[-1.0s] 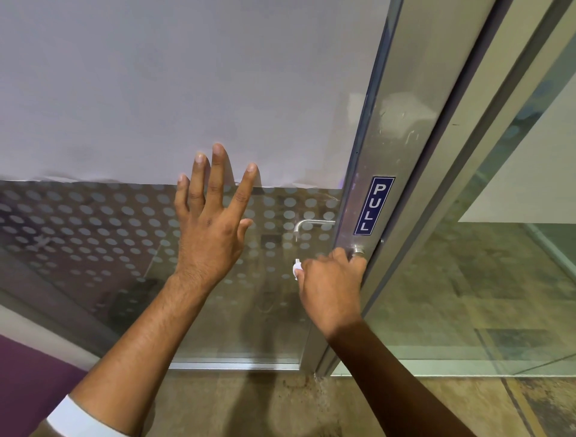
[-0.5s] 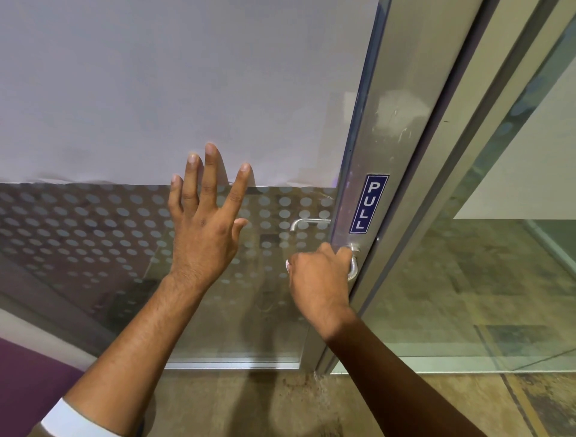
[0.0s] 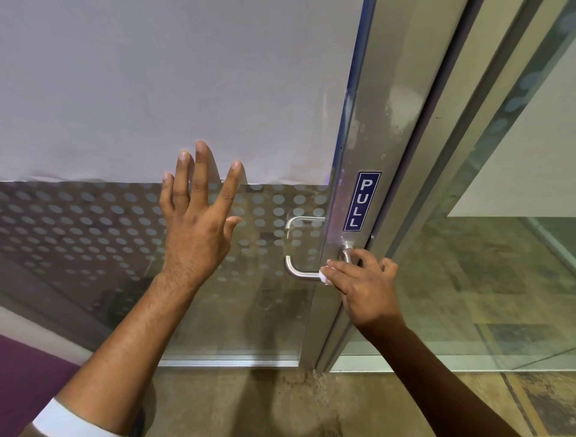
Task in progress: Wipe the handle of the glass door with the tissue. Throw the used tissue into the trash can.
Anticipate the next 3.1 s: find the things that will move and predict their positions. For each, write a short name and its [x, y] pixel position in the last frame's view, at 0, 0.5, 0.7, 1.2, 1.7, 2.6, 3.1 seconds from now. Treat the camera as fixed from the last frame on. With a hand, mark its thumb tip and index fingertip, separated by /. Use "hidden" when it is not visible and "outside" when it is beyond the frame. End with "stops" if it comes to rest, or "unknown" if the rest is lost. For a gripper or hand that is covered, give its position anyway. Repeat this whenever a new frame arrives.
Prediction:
crumpled white tissue: [325, 278] [343, 262] [343, 266] [288, 266] [236, 318] [147, 405] hidden
left hand: [233, 216]/[228, 161] [232, 216]/[227, 160] [232, 217]/[227, 161] [221, 243]/[220, 182] [207, 352]/[190, 297] outside/[28, 424] outside
right hand: [335, 277]/[328, 270] [346, 260]/[342, 254] [346, 265]/[343, 264] [293, 264]/[295, 265] [291, 258]/[289, 254] [148, 404]/[145, 407] outside

